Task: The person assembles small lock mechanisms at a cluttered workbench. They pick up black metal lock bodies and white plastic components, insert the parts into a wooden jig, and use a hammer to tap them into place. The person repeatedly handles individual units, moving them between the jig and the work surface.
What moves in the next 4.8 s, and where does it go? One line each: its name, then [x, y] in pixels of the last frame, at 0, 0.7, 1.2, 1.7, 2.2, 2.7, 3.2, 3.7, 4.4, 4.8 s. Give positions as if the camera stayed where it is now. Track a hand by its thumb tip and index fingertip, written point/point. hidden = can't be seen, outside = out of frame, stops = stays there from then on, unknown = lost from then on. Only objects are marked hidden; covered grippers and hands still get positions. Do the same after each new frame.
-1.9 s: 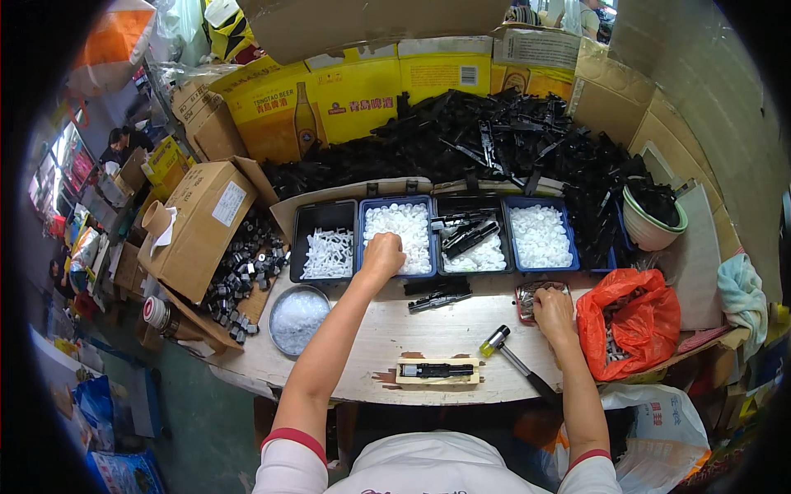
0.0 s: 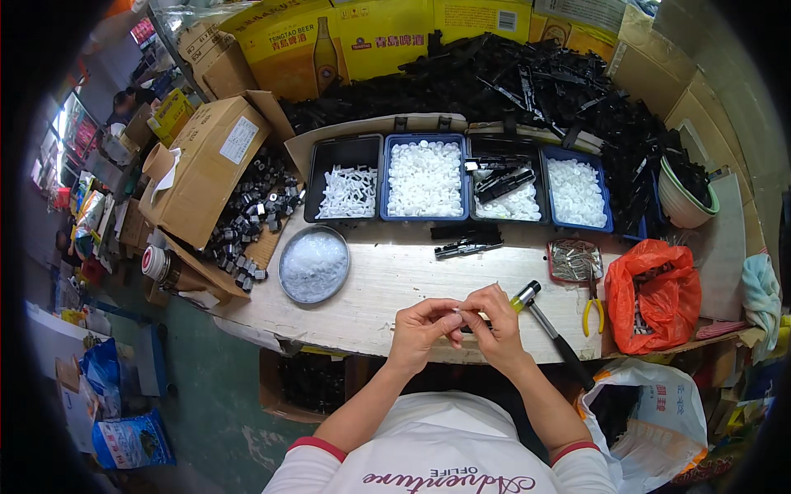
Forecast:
small white plastic roller: hidden hidden hidden hidden [491, 278] [472, 310] [462, 314] hidden hidden hidden
left hand: [456, 320]/[458, 306] [442, 323]/[447, 309] [495, 228]/[490, 226] [499, 201]/[498, 197] [485, 271]/[491, 267] [462, 307]/[466, 302] [452, 316]/[458, 311] [453, 336]/[457, 318] [555, 234]/[551, 227] [567, 203]/[563, 201]
right hand: [462, 314]/[465, 310] [457, 324]/[455, 320] [572, 270]/[577, 264] [567, 263]/[566, 259] [530, 284]/[529, 281] [487, 309]/[475, 302] [468, 321]/[471, 315] [472, 333]/[464, 326] [566, 273]/[569, 265] [562, 263]/[562, 260]

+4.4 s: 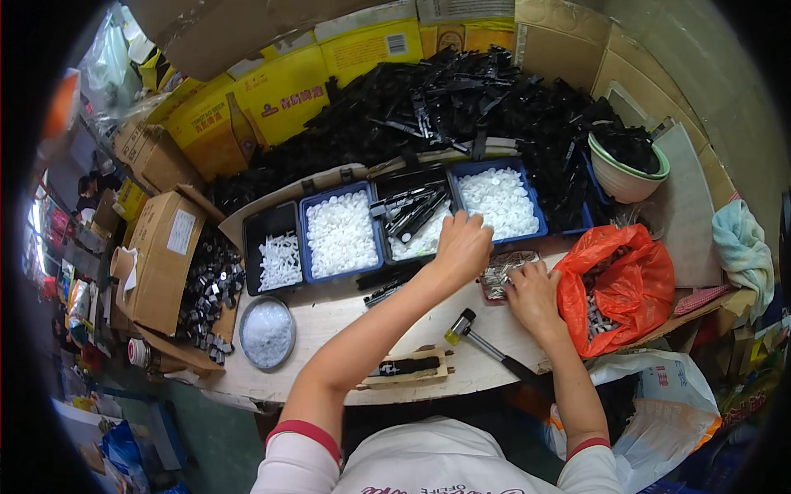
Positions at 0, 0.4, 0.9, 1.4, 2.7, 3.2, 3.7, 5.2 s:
small white plastic roller: hidden hidden [453, 293] [421, 331] hidden hidden hidden hidden
thin metal pin: hidden hidden [477, 285] [424, 329] hidden hidden hidden hidden
left hand: [484, 253]/[479, 247] [494, 216]/[490, 215] [445, 293]/[448, 286] [410, 334]/[415, 325] [401, 373]/[400, 367] [407, 372]/[405, 360] [396, 359]/[398, 350] [283, 331]/[281, 328]
right hand: [509, 287]/[510, 279] [504, 278]/[502, 275] [486, 290]/[486, 288] [427, 324]/[425, 326] [413, 369]/[413, 366] [560, 294]/[561, 290] [600, 283]/[601, 270] [598, 278]/[600, 274]

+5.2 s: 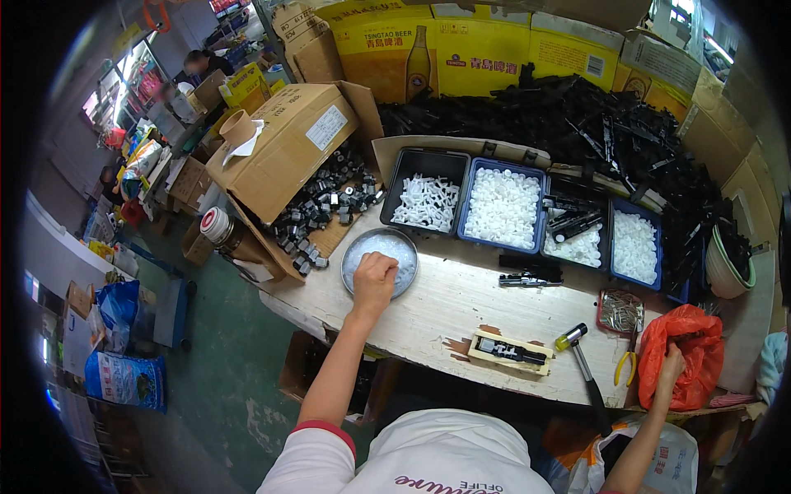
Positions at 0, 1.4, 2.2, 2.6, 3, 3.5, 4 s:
grey metal lever piece: hidden [512, 347] [530, 359] stops
left hand: [394, 270]/[394, 266] [490, 348]/[496, 341] [504, 358]/[510, 342] [505, 359]/[509, 341] [503, 360]/[508, 351] [500, 360]/[509, 356] [499, 362]/[505, 359]
right hand: [665, 350]/[667, 347] [520, 355]/[518, 345] [545, 359]/[543, 360] [540, 359]/[539, 362] [539, 359]/[539, 361] [538, 360]/[543, 362] [569, 270]/[569, 268]

